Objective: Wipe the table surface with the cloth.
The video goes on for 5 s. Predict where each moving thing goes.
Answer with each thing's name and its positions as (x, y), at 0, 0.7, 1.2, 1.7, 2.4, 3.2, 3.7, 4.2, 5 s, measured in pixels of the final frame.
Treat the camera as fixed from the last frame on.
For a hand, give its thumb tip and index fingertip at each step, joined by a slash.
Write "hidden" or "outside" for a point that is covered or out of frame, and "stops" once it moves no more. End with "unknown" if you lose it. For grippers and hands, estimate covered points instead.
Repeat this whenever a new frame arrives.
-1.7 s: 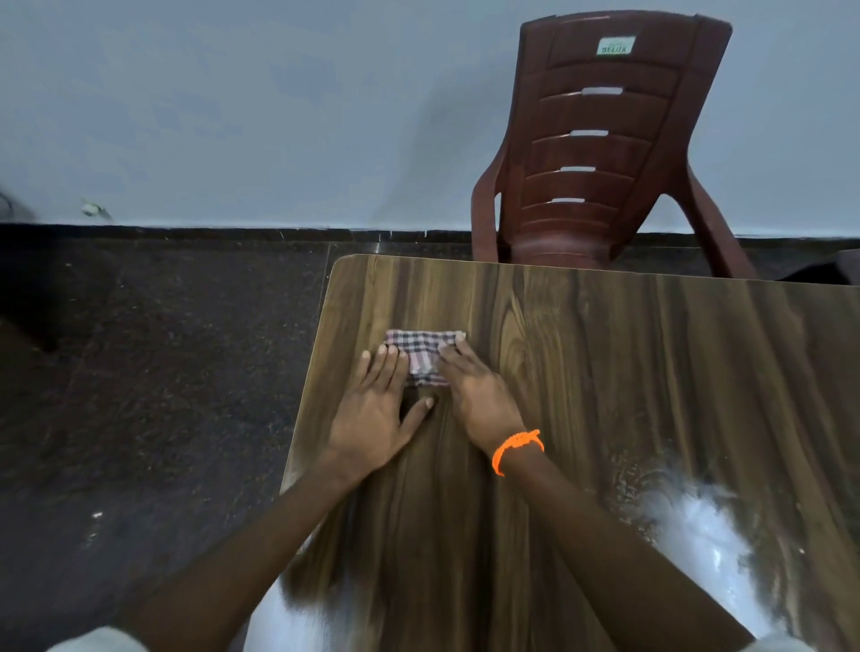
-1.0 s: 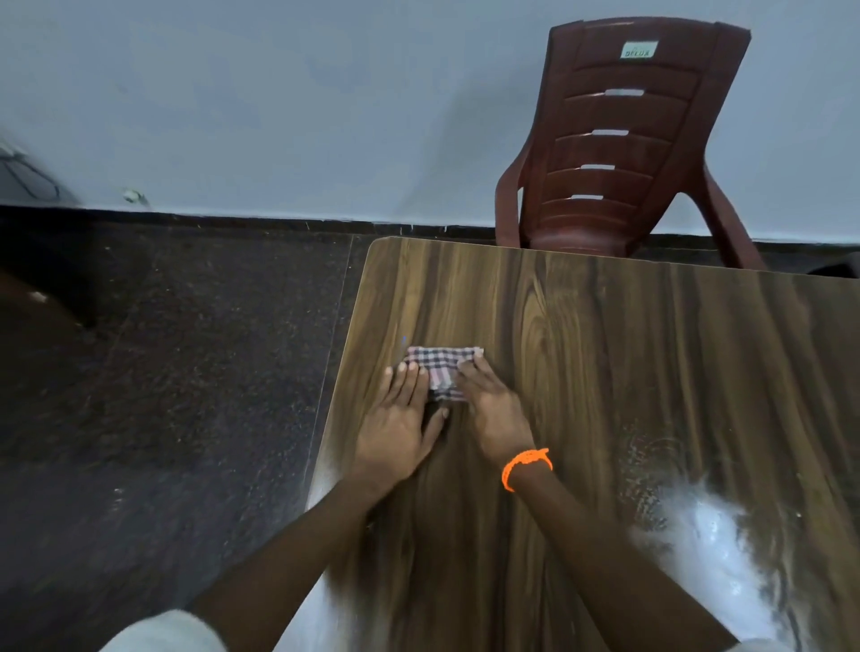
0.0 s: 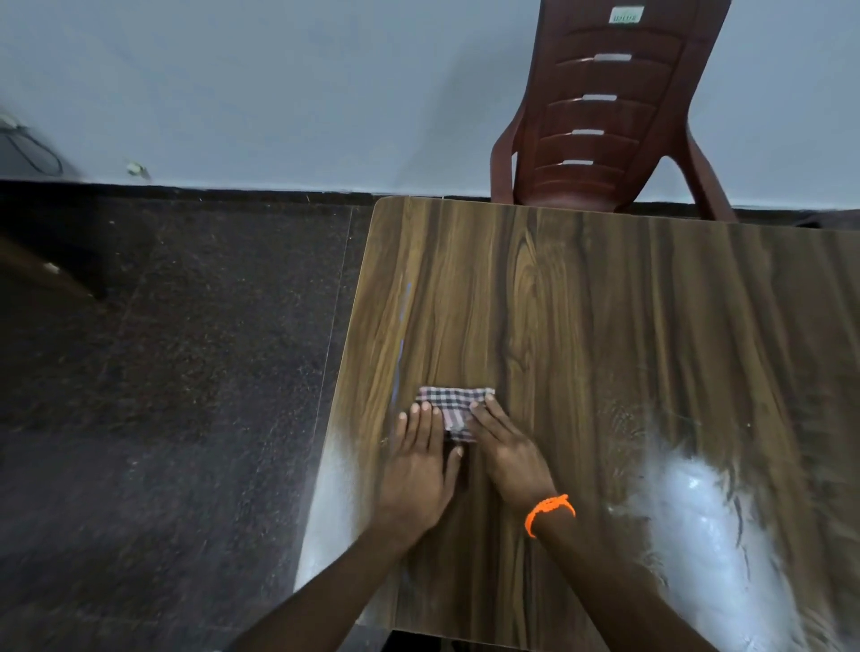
folded checkered cloth: (454, 414) (441, 456) (451, 448) (458, 548) (445, 607) (407, 600) (324, 604) (359, 519) (392, 472)
left hand: (456, 446)/(434, 410) (437, 499)/(418, 452) (447, 487)/(426, 441) (457, 600)/(431, 543) outside/(420, 603) outside/(402, 589) outside/(320, 607) (353, 564)/(354, 509) (390, 522)/(384, 468)
right hand: (494, 452)/(474, 421) (476, 497)/(453, 461) (483, 486)/(463, 454) (498, 590)/(472, 555) outside/(461, 620) (441, 647)/(420, 608) outside/(330, 616) (375, 551)/(370, 517) (413, 504)/(407, 474)

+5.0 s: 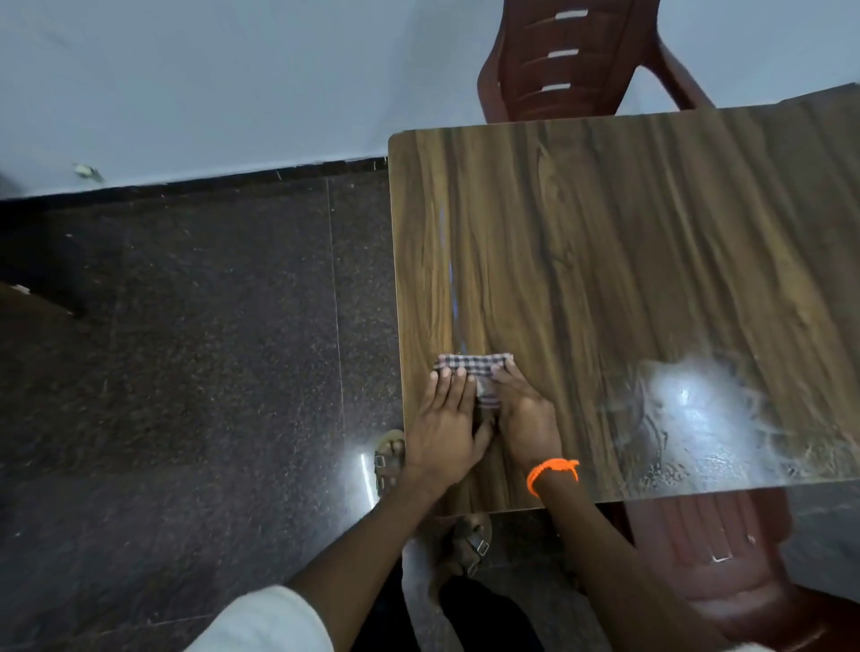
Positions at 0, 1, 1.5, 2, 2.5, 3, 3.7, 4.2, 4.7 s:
folded checkered cloth: (476, 379) (437, 346) (480, 330) (434, 331) (447, 261) (463, 282) (436, 260) (430, 191) (460, 212)
left hand: (489, 419)/(466, 379) (440, 386)/(429, 348) (475, 365)/(473, 331) (437, 374)/(432, 340) (443, 288)/(441, 258) (460, 315)/(459, 283) (438, 306)/(431, 264) (424, 224)/(424, 196) (455, 237)/(455, 210)
right hand: (501, 403)/(490, 377) (458, 374)/(451, 349) (501, 347)/(493, 334) (452, 353)/(449, 335) (471, 282)/(462, 266) (490, 312)/(476, 288) (460, 280)/(449, 262) (445, 196)/(444, 193) (485, 239)/(473, 219)

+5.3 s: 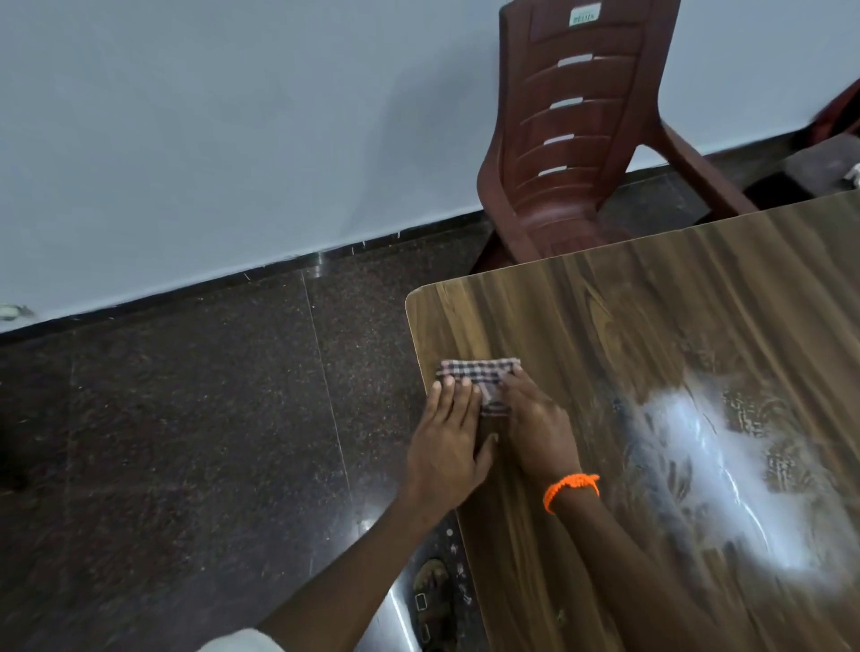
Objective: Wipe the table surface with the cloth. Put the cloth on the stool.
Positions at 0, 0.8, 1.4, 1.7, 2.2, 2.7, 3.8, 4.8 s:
folded checkered cloth: (480, 386) (454, 290) (447, 369) (467, 442) (519, 608) outside outside hidden
left hand: (493, 433)/(471, 390) (454, 317)/(443, 287) (460, 412)/(435, 370) (484, 493)/(456, 442) outside/(506, 603) outside outside unknown
right hand: (509, 403)/(495, 386) (478, 304)/(471, 300) (478, 387)/(463, 374) (508, 461)/(489, 437) (570, 633)/(538, 606) outside outside unknown

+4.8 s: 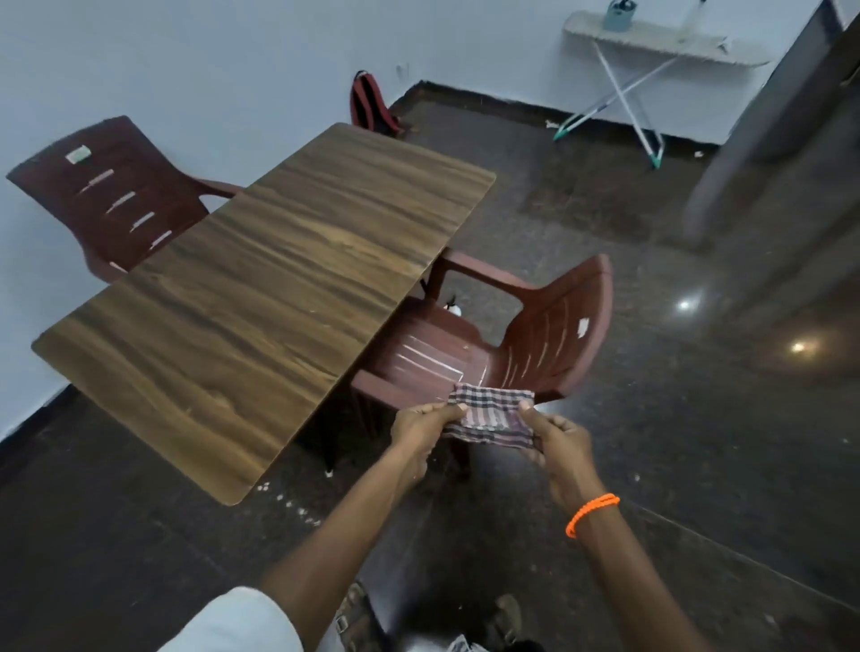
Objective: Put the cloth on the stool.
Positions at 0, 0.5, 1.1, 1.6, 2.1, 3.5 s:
folded checkered cloth: (490, 415) (632, 328) (657, 207) (635, 128) (552, 80) (367, 99)
left hand: (470, 414)/(465, 415) (604, 323)/(597, 328) (637, 204)/(632, 215) (619, 130)/(616, 138) (541, 85)/(540, 90) (363, 103)/(364, 107)
right hand: (519, 408)/(519, 420) (669, 318)/(664, 331) (683, 194)/(678, 211) (655, 112)/(649, 126) (564, 67)/(562, 75) (372, 94)/(373, 96)

